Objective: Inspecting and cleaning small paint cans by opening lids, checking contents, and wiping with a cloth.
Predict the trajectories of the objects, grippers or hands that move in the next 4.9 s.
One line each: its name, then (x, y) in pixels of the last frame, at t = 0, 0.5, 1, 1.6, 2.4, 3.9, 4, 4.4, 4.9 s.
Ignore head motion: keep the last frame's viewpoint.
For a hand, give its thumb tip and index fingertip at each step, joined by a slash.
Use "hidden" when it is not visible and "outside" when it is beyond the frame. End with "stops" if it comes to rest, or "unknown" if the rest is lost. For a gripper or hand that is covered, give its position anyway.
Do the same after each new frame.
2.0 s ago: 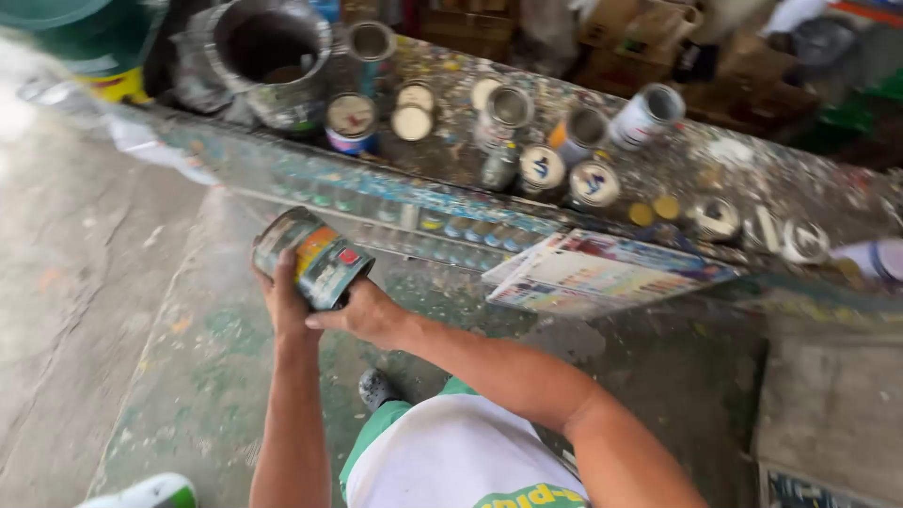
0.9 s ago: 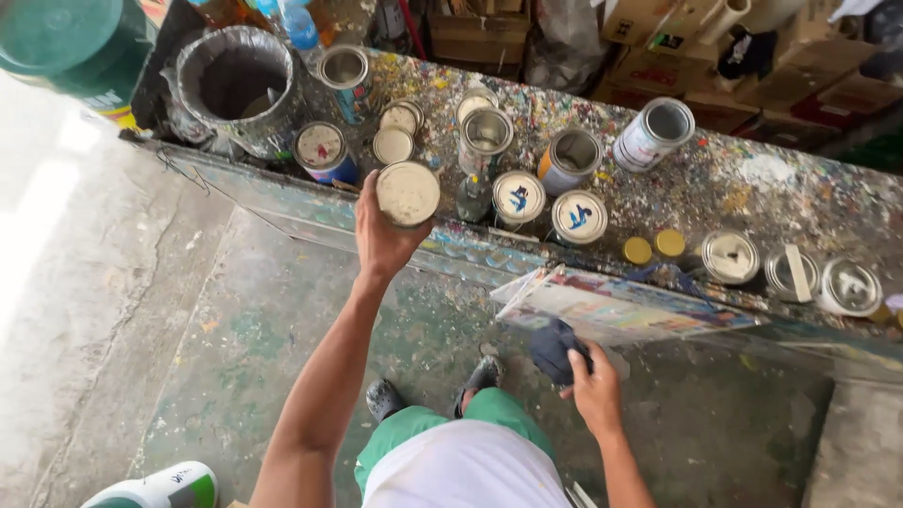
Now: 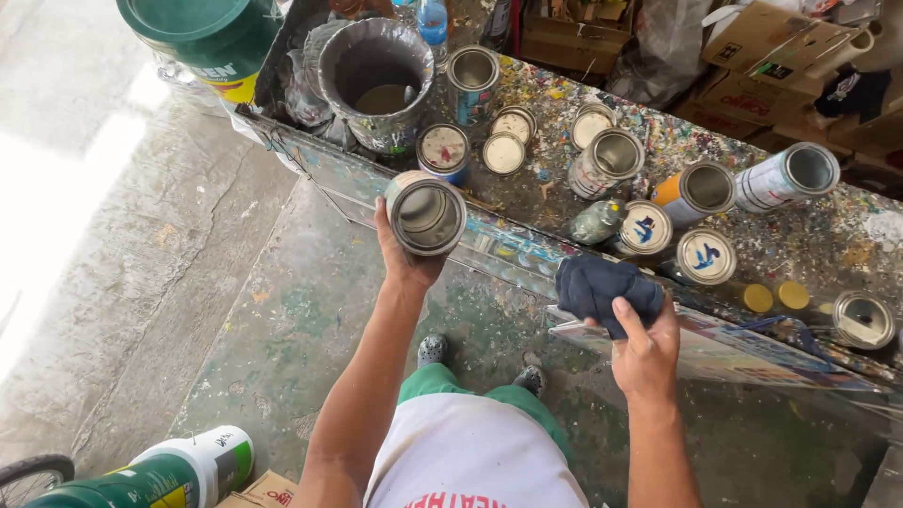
teal paint can: (425, 213) (466, 228) (484, 246) (507, 262) (557, 295) (541, 148) (545, 139) (637, 55) outside
dark blue cloth: (607, 294) hidden hidden hidden (582, 318) (747, 251) (752, 248) (636, 178) (566, 72)
left hand: (376, 198)/(425, 193) (448, 193)/(433, 203) (457, 227)/(457, 197) (480, 254)/(473, 196) (530, 347)/(558, 260) (541, 197)/(549, 194) (540, 191)/(549, 181) (578, 66)/(581, 49) (538, 17)/outside
right hand: (619, 294)/(631, 289) (482, 285)/(475, 282) (479, 290)/(478, 260) (478, 305)/(492, 272) (557, 339)/(557, 327) unknown

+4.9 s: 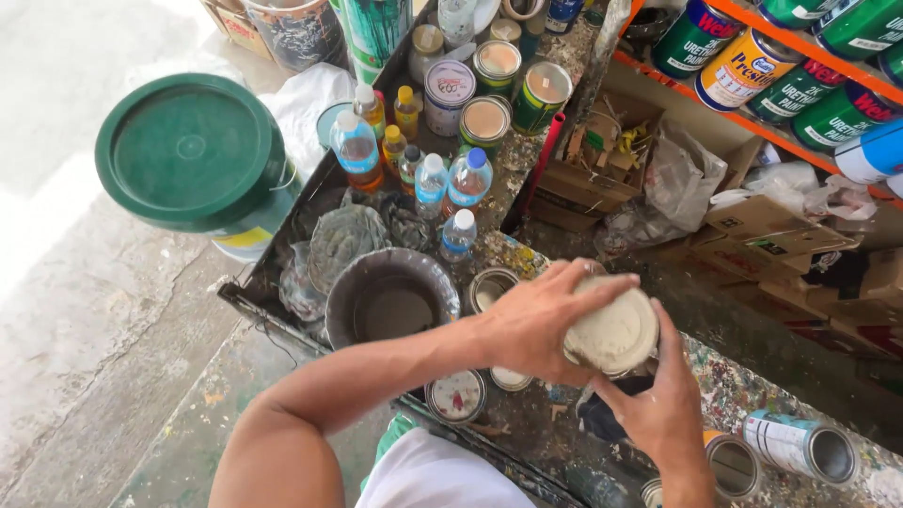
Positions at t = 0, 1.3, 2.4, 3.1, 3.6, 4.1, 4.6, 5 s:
teal paint can: (610, 329) hidden hidden (450, 63) stops
dark blue cloth: (610, 412) outside outside outside (636, 360) (682, 473) (612, 462) (599, 351)
teal paint can with red logo: (492, 291) (492, 291) (492, 291) (492, 291) (492, 291) (492, 291) (502, 304) (534, 274)
round metal can lid: (511, 377) (511, 377) (563, 302) (615, 318) (645, 349) (556, 267) (612, 389) (606, 296)
right hand: (593, 374)/(655, 303) (765, 507)/(794, 484) outside outside (636, 375)/(639, 361) (708, 445)/(684, 447) (632, 399)/(627, 401) (601, 312)/(608, 300)

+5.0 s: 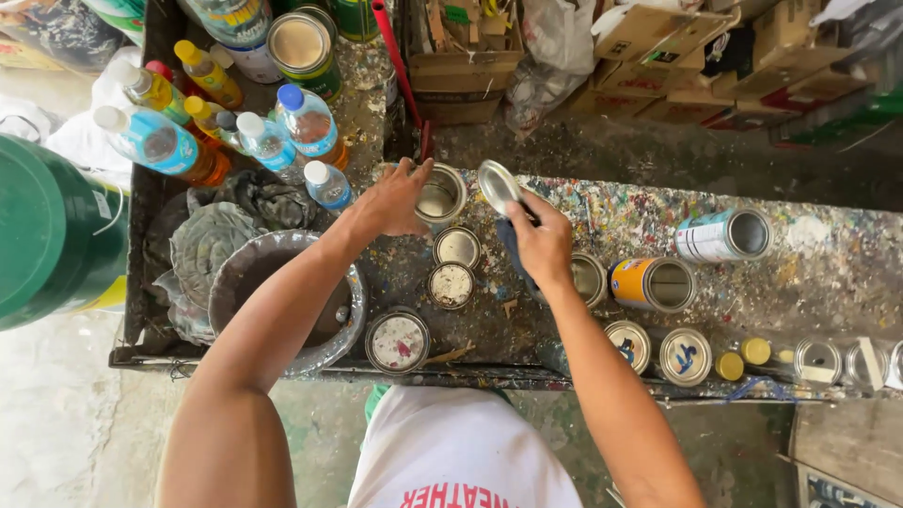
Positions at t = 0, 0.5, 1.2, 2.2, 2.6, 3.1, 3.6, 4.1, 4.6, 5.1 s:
dark blue cloth: (514, 247) (443, 250) (535, 294) (475, 197) (396, 75) (362, 99) (399, 92) (644, 179) (740, 324) (699, 305)
teal paint can with red logo: (436, 195) (431, 207) (447, 195) (458, 108) outside (299, 19) (298, 28) stops
round metal can lid: (501, 189) (431, 194) (451, 190) (366, 146) (103, 58) outside outside stops
round metal can lid: (456, 247) (456, 247) (456, 247) (456, 247) (456, 247) (456, 247) (456, 247) (456, 247) (479, 245) (511, 268)
left hand: (425, 233)/(430, 161) (416, 188)/(418, 167) (437, 225)/(447, 186) (363, 161)/(338, 117) (102, 86)/(69, 61) (66, 26)/(34, 0) outside (459, 178)/(446, 172) (499, 269)/(483, 218) (529, 268)/(511, 238)
right hand: (500, 208)/(503, 193) (450, 229)/(431, 210) (522, 253)/(517, 243) (450, 117)/(483, 100) (318, 17)/outside (311, 51)/outside (365, 47)/outside (711, 136)/(667, 150) (805, 296)/(767, 294) (751, 280)/(742, 265)

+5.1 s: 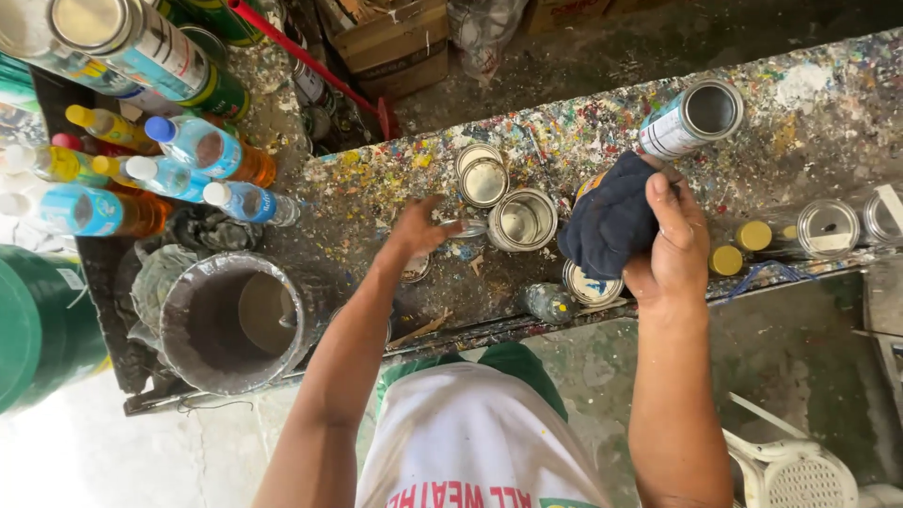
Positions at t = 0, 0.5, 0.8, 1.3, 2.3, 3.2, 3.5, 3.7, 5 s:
dark blue cloth: (612, 219) (525, 181) (400, 222) (353, 181) (493, 194) (741, 219) (830, 280) (849, 297) (745, 424)
worn white and green paint can: (522, 220) (522, 220) (522, 220) (522, 220) (522, 220) (522, 220) (522, 220) (518, 218) (469, 210)
round metal can lid: (459, 229) (432, 185) (392, 175) (329, 187) outside hidden hidden hidden hidden
left hand: (470, 225)/(449, 198) (412, 181)/(424, 151) (361, 153)/(394, 128) (288, 150)/(318, 123) outside (336, 25)/outside (512, 262)/(514, 170) (538, 260)/(515, 178) (435, 277)/(426, 221)
right hand: (654, 176)/(649, 160) (522, 174)/(530, 172) (432, 234)/(397, 202) (380, 208)/(337, 189) (513, 193)/(502, 167) (820, 221)/(785, 183) outside/(889, 254) outside (799, 440)/(792, 392)

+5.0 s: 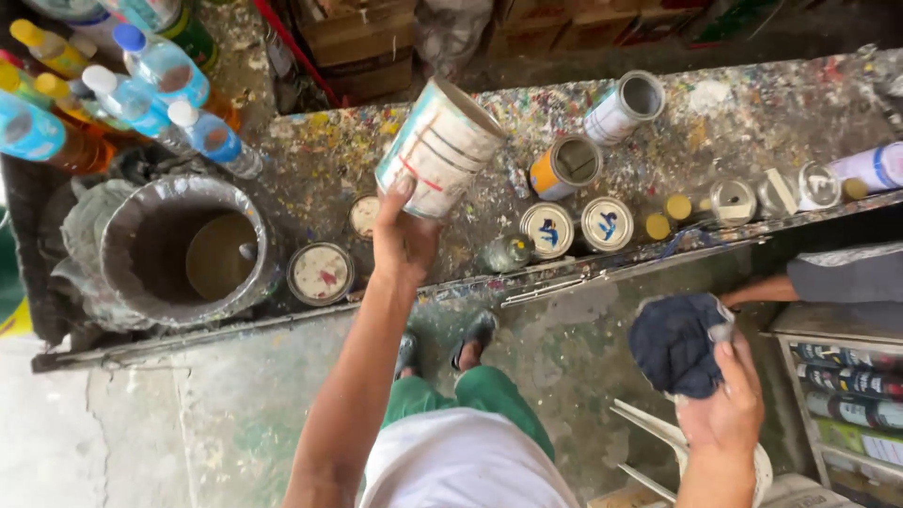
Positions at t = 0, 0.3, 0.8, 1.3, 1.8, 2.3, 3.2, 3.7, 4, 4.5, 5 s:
dark blue cloth: (680, 343) (738, 386) (783, 399) (776, 402) (746, 376) (646, 313) (625, 324) (632, 338) (604, 298) hidden hidden
worn white and green paint can: (439, 148) (459, 152) (450, 204) (444, 169) (415, 181) (402, 207) (446, 217) (409, 209) (394, 214) (471, 235) (476, 219)
left hand: (409, 186)/(400, 148) (439, 206)/(459, 165) (467, 242)/(414, 180) (468, 205)/(445, 130) (375, 173)/(390, 152) (342, 194)/(385, 158) (466, 245)/(418, 185) (395, 210)/(354, 178) (332, 205)/(376, 174) (506, 204)/(431, 183) (488, 202)/(416, 178)
right hand: (724, 345)/(717, 311) (788, 396)/(780, 360) (837, 410)/(843, 395) (829, 416)/(836, 405) (771, 387)/(782, 366) (666, 319)/(659, 307) (651, 325)/(635, 320) (661, 346)/(644, 337) (621, 313)/(609, 288) (474, 291)/(463, 252) (485, 289)/(485, 290)

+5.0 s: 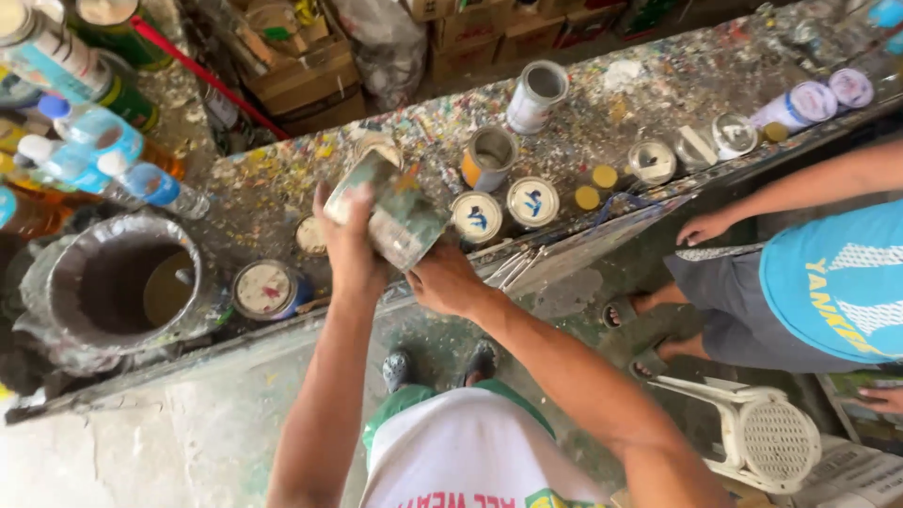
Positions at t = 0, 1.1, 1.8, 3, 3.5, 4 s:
dark blue cloth: hidden hidden (386, 277) hidden hidden (404, 226)
worn white and green paint can: (388, 210) (369, 225) (362, 223) (363, 203) (367, 192) (363, 190)
left hand: (373, 186)/(322, 181) (353, 181)/(319, 208) (325, 196)/(348, 187) (353, 175)/(334, 185) (379, 172)/(311, 184) (338, 185)/(374, 182)
right hand: (407, 273)/(408, 275) (416, 273)/(401, 264) (353, 295)/(358, 272) (380, 264)/(393, 280) (385, 256)/(383, 247) (379, 236)/(384, 233)

